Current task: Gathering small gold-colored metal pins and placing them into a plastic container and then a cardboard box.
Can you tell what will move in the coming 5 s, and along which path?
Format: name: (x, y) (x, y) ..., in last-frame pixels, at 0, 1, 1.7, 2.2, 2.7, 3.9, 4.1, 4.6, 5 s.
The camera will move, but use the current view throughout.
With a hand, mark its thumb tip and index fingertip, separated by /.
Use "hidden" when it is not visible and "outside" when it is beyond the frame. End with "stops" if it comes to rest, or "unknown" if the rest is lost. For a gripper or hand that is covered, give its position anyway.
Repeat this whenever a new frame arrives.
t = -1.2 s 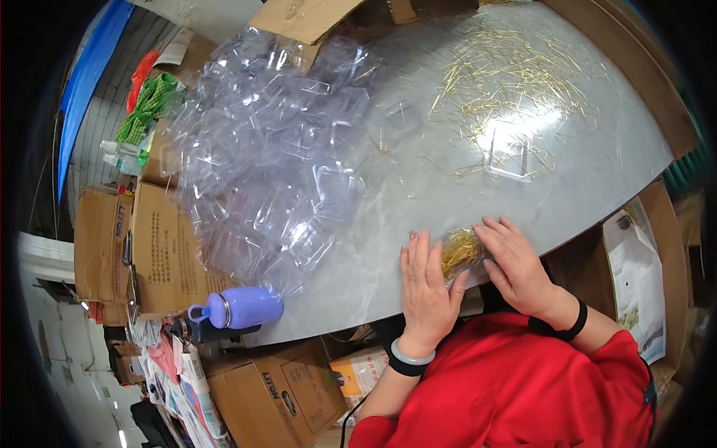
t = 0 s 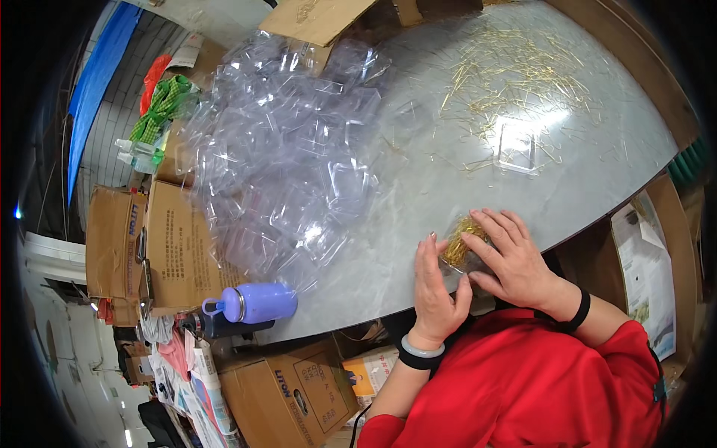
clear plastic container of gold pins: (465, 243) (482, 236) (480, 236) (481, 236) (484, 236) (486, 236) (485, 236) (482, 240) (477, 244)
left hand: (465, 276)/(430, 235) (463, 273)/(444, 238) (490, 269)/(445, 234) (491, 265)/(451, 228) (491, 259)/(465, 222) (495, 258)/(465, 222) (495, 258)/(464, 221) (482, 258)/(458, 217) (484, 271)/(434, 222)
right hand: (472, 279)/(465, 235) (476, 258)/(470, 209) (498, 250)/(497, 201) (498, 235)/(493, 196) (499, 232)/(493, 207) (504, 226)/(496, 210) (496, 240)/(484, 210) (491, 250)/(482, 211) (473, 255)/(473, 208)

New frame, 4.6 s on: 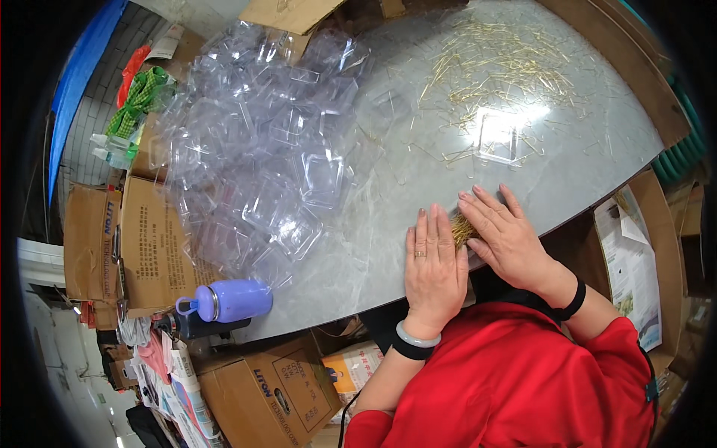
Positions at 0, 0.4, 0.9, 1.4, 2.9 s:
clear plastic container of gold pins: (463, 232) (457, 236) (469, 226) (472, 224) (539, 235)
left hand: (462, 250)/(438, 208) (465, 264)/(412, 213) (467, 253)/(434, 207) (465, 245)/(450, 210) (449, 280)/(413, 215)
right hand: (472, 242)/(462, 202) (453, 247)/(453, 199) (493, 208)/(486, 178) (480, 201)/(474, 183) (566, 211)/(561, 220)

